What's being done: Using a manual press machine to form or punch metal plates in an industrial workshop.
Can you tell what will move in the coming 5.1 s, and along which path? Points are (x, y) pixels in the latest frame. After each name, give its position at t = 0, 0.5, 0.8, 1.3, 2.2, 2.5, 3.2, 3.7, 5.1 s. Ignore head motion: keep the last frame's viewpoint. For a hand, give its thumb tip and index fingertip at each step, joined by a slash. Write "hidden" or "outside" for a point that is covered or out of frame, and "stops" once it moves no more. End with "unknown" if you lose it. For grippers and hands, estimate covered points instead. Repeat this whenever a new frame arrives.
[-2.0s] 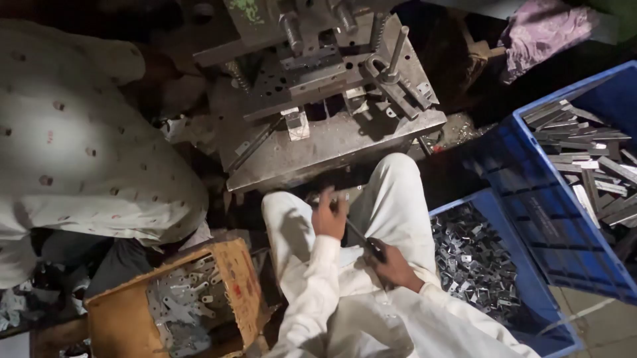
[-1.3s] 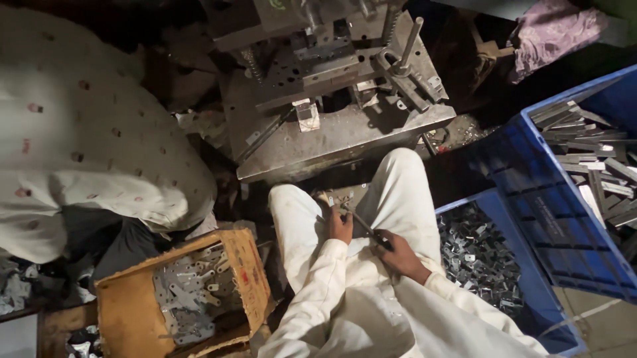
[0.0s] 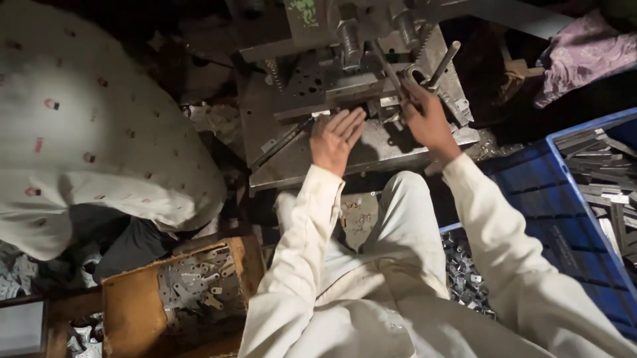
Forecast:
long metal rod tool: (391, 77) (400, 90) (391, 90) (388, 94) (389, 104) (405, 177) (388, 248) (328, 174) (268, 212)
small bent metal piece: hidden (352, 64) (352, 64) (350, 75) (317, 103) (329, 115) hidden hidden hidden
left hand: (319, 116)/(348, 110) (323, 96)/(347, 98) (318, 100)/(345, 98) (315, 103)/(344, 101) (305, 104)/(324, 104) (319, 116)/(331, 113) (467, 242)/(466, 227) (307, 261)/(302, 248) outside
right hand: (404, 105)/(402, 79) (425, 127)/(416, 102) (404, 113)/(401, 91) (408, 120)/(397, 99) (410, 140)/(402, 119) (419, 203)/(413, 188) (392, 265)/(392, 241) (345, 187)/(338, 175) (173, 315)/(159, 310)

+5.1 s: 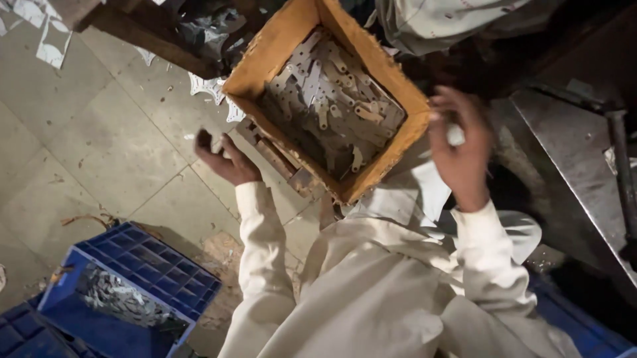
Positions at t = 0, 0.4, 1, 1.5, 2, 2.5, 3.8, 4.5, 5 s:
bunch of flat metal plates: (323, 87) (323, 87) (323, 87) (315, 60) (318, 63) (321, 61) (328, 61) (326, 70) (352, 94)
left hand: (223, 137)/(202, 130) (252, 141)/(247, 154) (253, 139)/(255, 148) (253, 141)/(246, 153) (253, 140)/(250, 149) (257, 140)/(249, 152) (260, 147)/(259, 155) (259, 144)/(255, 155) (261, 145)/(262, 155)
right hand: (436, 113)/(441, 94) (303, 80)/(313, 63) (304, 76)/(323, 59) (302, 79)/(322, 77) (288, 85)/(288, 68) (300, 91)/(305, 73) (305, 72)/(307, 56) (294, 76)/(298, 55) (344, 81)/(358, 58)

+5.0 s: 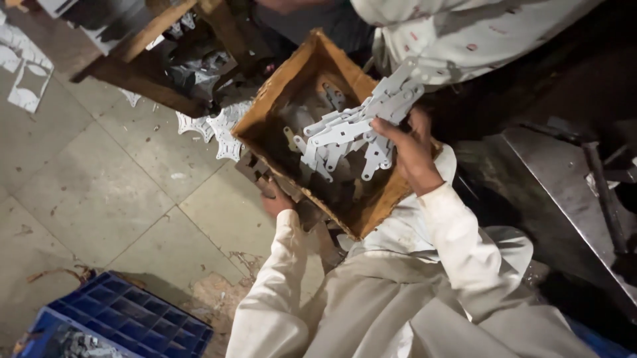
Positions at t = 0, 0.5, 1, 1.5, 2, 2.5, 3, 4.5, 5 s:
bunch of flat metal plates: (358, 127) (380, 137) (368, 144) (369, 141) (372, 140) (376, 144) (512, 140) (585, 110) (578, 116)
left hand: (273, 177)/(270, 186) (267, 180)/(265, 182) (330, 156)/(321, 136) (339, 152)/(343, 138) (339, 152)/(348, 135) (353, 155)/(366, 139) (508, 133)/(512, 112) (587, 131)/(601, 99) (581, 139)/(591, 98)
right hand: (375, 123)/(385, 102) (406, 130)/(410, 113) (386, 142)/(390, 125) (382, 141)/(384, 126) (385, 131)/(385, 122) (390, 136)/(390, 124) (575, 132)/(552, 123) (622, 160)/(602, 151) (629, 211)/outside

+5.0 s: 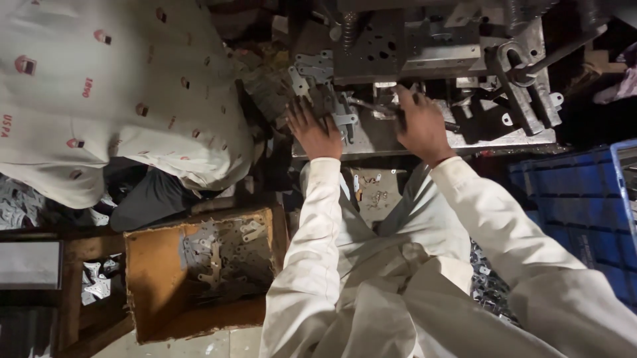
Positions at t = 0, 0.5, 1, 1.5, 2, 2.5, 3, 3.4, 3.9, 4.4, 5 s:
long metal rod tool: (398, 114) (403, 130) (425, 136) (436, 117) (433, 118) (378, 176) (298, 260) stops
bunch of flat metal plates: (321, 95) (325, 104) (344, 106) (347, 109) (336, 114) stops
bunch of flat metal plates: (229, 255) (229, 255) (229, 255) (229, 255) (229, 255) (229, 255) (229, 255) (229, 255) (229, 255) (212, 255) (224, 253)
left hand: (327, 115)/(300, 96) (318, 94)/(294, 78) (321, 86)/(319, 72) (318, 72)/(312, 73) (280, 179)/(257, 156) outside outside outside outside stops
right hand: (397, 119)/(401, 86) (418, 154)/(415, 137) (435, 160)/(436, 149) (441, 140)/(447, 124) (431, 155)/(452, 124) (379, 155)/(373, 138) (171, 324)/(153, 311) (191, 338)/(181, 330) (182, 340)/(185, 331) (203, 304)/(187, 306) (195, 297)/(178, 274)

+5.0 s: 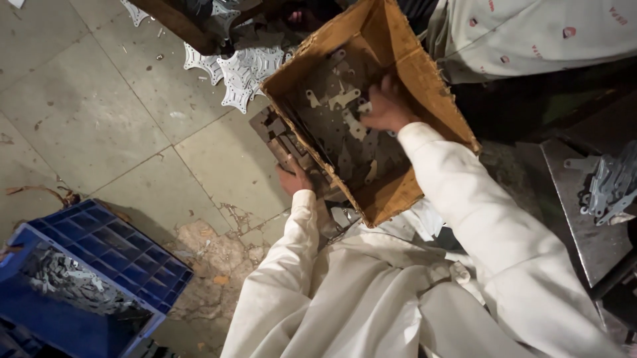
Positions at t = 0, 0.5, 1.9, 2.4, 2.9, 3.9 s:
bunch of flat metal plates: (366, 111) (379, 121) (382, 137) (384, 151) (378, 123) (571, 187)
left hand: (292, 155)/(277, 161) (294, 154)/(280, 161) (296, 151)/(283, 158) (299, 148)/(284, 154) (297, 152)/(286, 159) (609, 183)/(636, 150)
right hand: (359, 117)/(373, 86) (380, 142)/(378, 98) (402, 161)/(393, 147) (401, 166)/(393, 144) (388, 137)/(398, 105) (620, 193)/(629, 186)

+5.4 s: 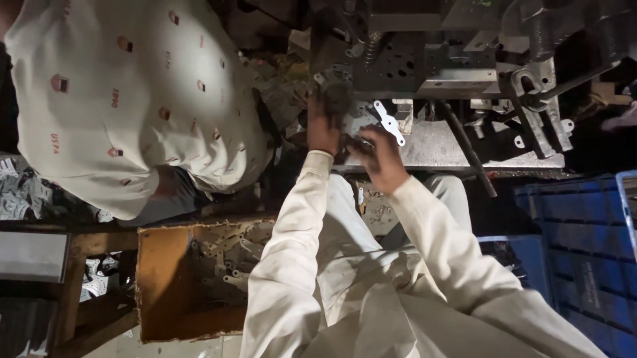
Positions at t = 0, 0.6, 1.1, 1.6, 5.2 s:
bunch of flat metal plates: (334, 104) (329, 93) (324, 106) stops
left hand: (335, 115)/(323, 90) (315, 106)/(311, 98) (326, 184)/(308, 167) (344, 279)/(341, 267) (331, 267)/(323, 252)
right hand: (363, 144)/(365, 126) (410, 222)/(407, 213) (396, 228)/(388, 232) (379, 254)/(378, 252) unknown

